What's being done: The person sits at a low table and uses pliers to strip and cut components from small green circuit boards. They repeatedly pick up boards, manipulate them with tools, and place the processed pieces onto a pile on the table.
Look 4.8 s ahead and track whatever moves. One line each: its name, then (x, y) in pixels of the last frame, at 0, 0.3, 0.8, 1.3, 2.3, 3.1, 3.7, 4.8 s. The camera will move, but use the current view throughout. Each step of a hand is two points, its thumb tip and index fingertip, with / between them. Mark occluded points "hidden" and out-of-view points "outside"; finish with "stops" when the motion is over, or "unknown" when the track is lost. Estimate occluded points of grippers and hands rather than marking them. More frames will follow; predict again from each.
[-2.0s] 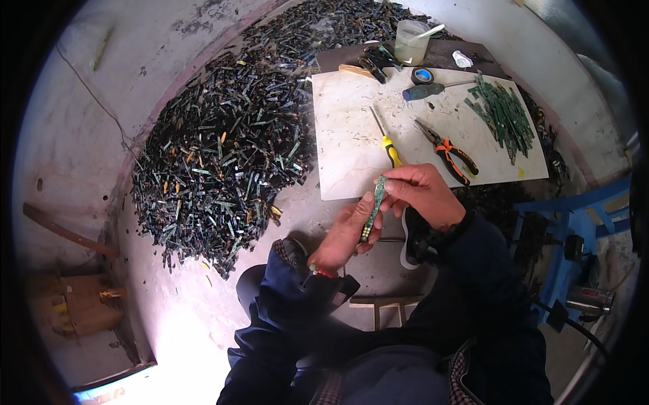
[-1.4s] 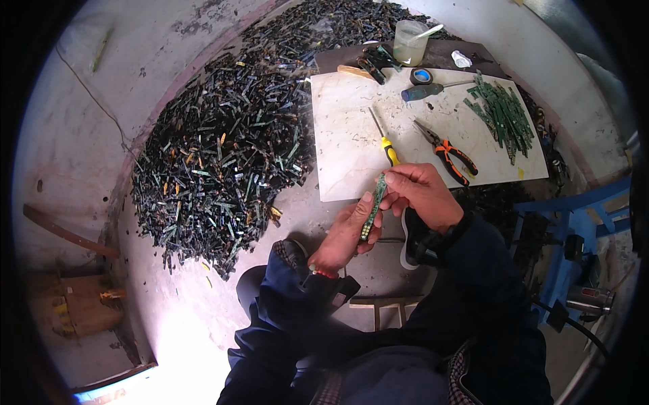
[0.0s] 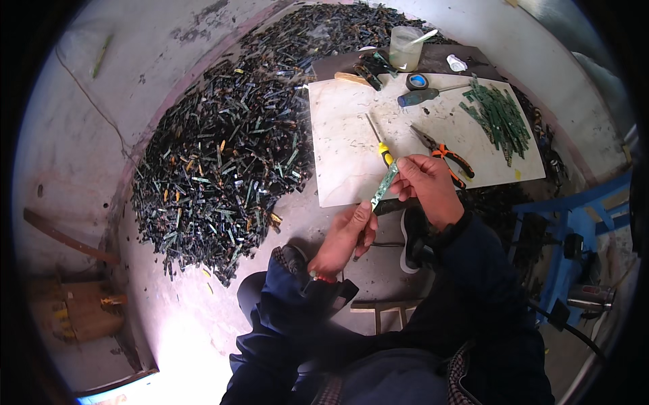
narrow green circuit board: (383, 187) (383, 186) (383, 186) (375, 186) (361, 185) stops
pale green toothbrush: (422, 37) (422, 37) (422, 37) (422, 37) (422, 37) (419, 35) (433, 41) (394, 188)
left hand: (366, 201)/(373, 228) (369, 203)/(373, 230) (365, 201)/(374, 231) (351, 195)/(364, 225) (345, 199)/(355, 225) (348, 205)/(359, 231) (350, 203)/(360, 228) (350, 195)/(357, 219)
right hand: (403, 159)/(394, 173) (401, 161)/(395, 176) (402, 159)/(394, 171) (398, 157)/(390, 171) (460, 43)/(459, 49) (420, 30)/(420, 32) (456, 39)/(456, 42) (423, 208)/(421, 202)

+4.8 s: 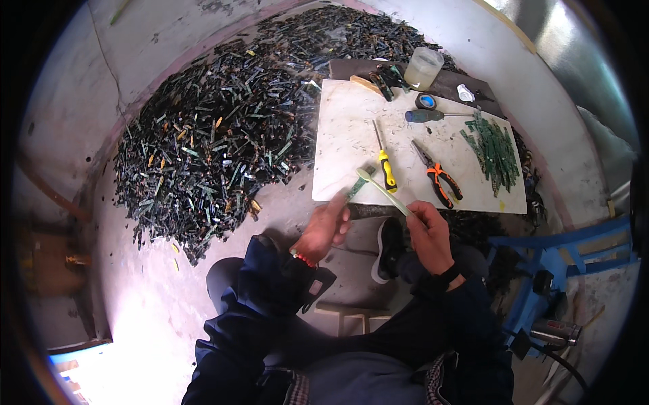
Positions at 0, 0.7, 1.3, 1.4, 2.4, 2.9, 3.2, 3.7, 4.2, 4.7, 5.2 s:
pale green toothbrush: (387, 194) (385, 203) (383, 210) (380, 213) (374, 215) (381, 208) (373, 214) (381, 209) (394, 209) (382, 214) (374, 217)
right hand: (409, 219)/(408, 212) (405, 225)/(401, 223) (411, 229)/(408, 228) (408, 233)/(405, 232) (399, 238)/(399, 236) (404, 231)/(403, 228) (401, 235)/(399, 233) (399, 237)/(398, 236) (414, 231)/(413, 230) (405, 237)/(405, 236) (403, 233)/(403, 232)

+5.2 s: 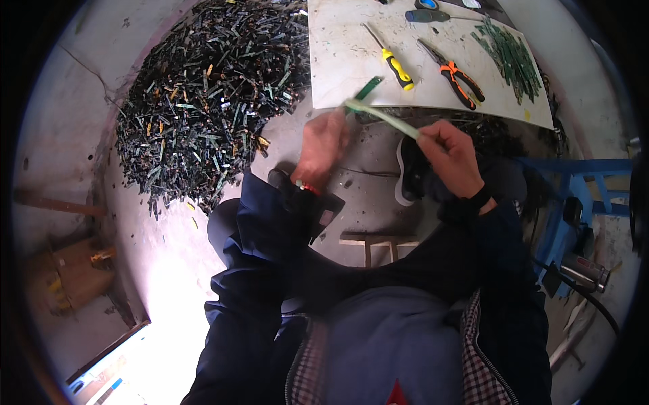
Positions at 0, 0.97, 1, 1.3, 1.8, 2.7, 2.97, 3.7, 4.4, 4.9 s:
narrow green circuit board: (364, 92) (371, 89) (371, 89) (371, 89) (362, 100) (362, 99) (359, 100) (348, 114) (363, 90) (322, 94)
pale green toothbrush: (386, 118) (417, 93) (417, 92) (422, 65) (344, 69) (346, 72) (344, 73) (331, 99) (367, 64) (367, 54)
left hand: (341, 109)/(345, 133) (332, 101)/(343, 127) (332, 101)/(343, 127) (324, 103)/(337, 127) (329, 111)/(330, 132) (335, 120)/(334, 138) (334, 119)/(334, 138) (338, 119)/(339, 139) (348, 107)/(362, 137) (327, 112)/(339, 138)
right hand: (423, 139)/(423, 138) (445, 120)/(439, 119) (446, 120)/(439, 118) (422, 88)/(424, 85) (368, 84)/(376, 84) (372, 87)/(375, 81) (372, 89)/(373, 81) (370, 110)/(362, 95) (371, 89)/(363, 98) (385, 86)/(378, 100)

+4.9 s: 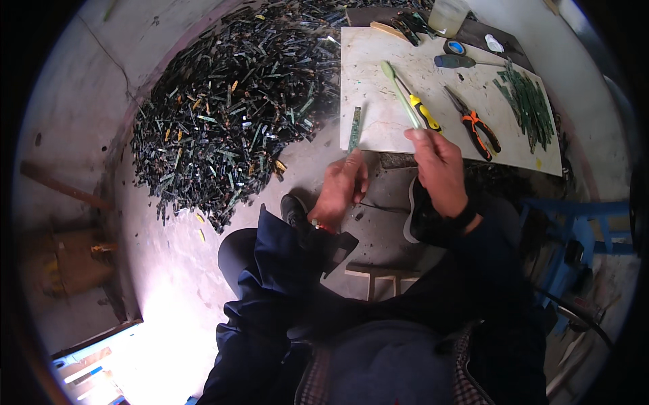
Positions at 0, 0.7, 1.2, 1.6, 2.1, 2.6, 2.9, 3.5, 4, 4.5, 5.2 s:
narrow green circuit board: (355, 131) (378, 135) (377, 133) (382, 139) (390, 144) (391, 144) (393, 139) (390, 136) (387, 135) (386, 134) (382, 130)
pale green toothbrush: (404, 98) (402, 150) (409, 152) (411, 148) (422, 150) (421, 152) (420, 145) (420, 151) (426, 140) (431, 137) (417, 136)
left hand: (357, 150)/(365, 176) (368, 151)/(369, 180) (370, 154)/(374, 183) (379, 163)/(374, 183) (361, 144)/(374, 174) (359, 145)/(368, 163) (369, 150)/(372, 165) (379, 155)/(380, 172) (377, 154)/(378, 171) (375, 155)/(376, 170) (370, 152)/(369, 170)
right hand: (418, 133)/(408, 145) (436, 162)/(438, 166) (442, 165)/(443, 166) (441, 165)/(442, 167) (453, 165)/(453, 175) (451, 166)/(449, 174) (451, 161)/(449, 167) (454, 162)/(454, 168) (459, 158)/(457, 165) (457, 156)/(455, 161) (449, 155)/(444, 163)

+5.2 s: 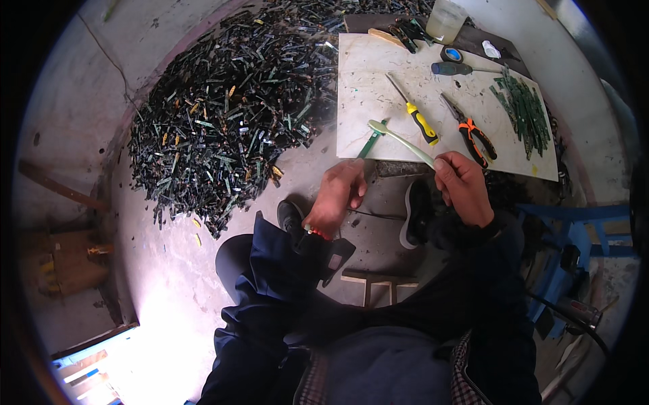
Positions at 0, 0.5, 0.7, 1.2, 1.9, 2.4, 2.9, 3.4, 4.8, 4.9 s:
narrow green circuit board: (372, 140) (373, 143) (370, 146) (371, 144) (367, 140) (367, 137) (374, 142) (373, 143) (405, 154) (409, 155)
pale green toothbrush: (407, 145) (410, 155) (409, 161) (385, 176) (395, 162) (392, 164) (390, 173) (416, 148) (461, 14) (461, 14)
left hand: (360, 162)/(360, 180) (352, 156)/(353, 174) (344, 153)/(349, 171) (344, 152)/(354, 177) (341, 150)/(358, 183) (335, 148)/(361, 180) (334, 148)/(365, 185) (354, 151)/(363, 181) (378, 159)/(385, 192) (382, 162)/(387, 194)
right hand: (438, 162)/(433, 170) (436, 173)/(435, 185) (437, 178)/(436, 191) (417, 191)/(419, 199) (423, 180)/(425, 194) (421, 182)/(424, 193) (420, 188)/(424, 198) (449, 167)/(442, 172) (418, 148)/(409, 150) (418, 149)/(408, 150)

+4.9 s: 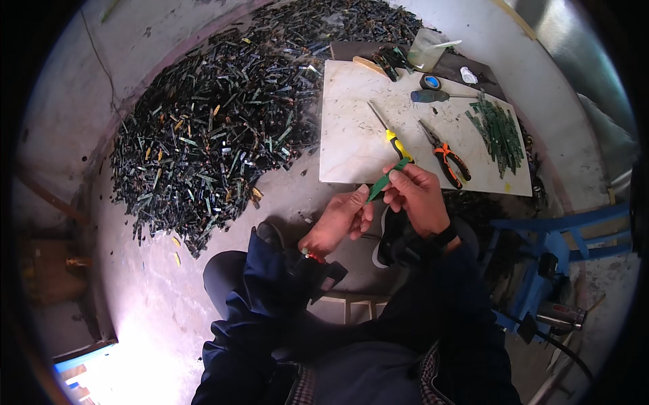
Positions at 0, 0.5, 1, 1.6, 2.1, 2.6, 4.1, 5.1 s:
narrow green circuit board: (386, 179) (380, 174) (376, 170) (370, 171) (359, 166) stops
orange and black pliers: (442, 152) (442, 152) (446, 155) (407, 205) (388, 208) (381, 205) stops
left hand: (361, 186)/(366, 216) (364, 191)/(366, 218) (367, 187)/(365, 213) (361, 189)/(359, 212) (351, 179)/(356, 207) (348, 180)/(354, 205) stops
right hand: (396, 173)/(386, 174) (428, 163)/(434, 155) (446, 171)/(460, 161) (422, 239)/(400, 219) (407, 232)/(385, 221) (396, 228)/(378, 223) (396, 228)/(377, 224) (389, 227)/(377, 222)

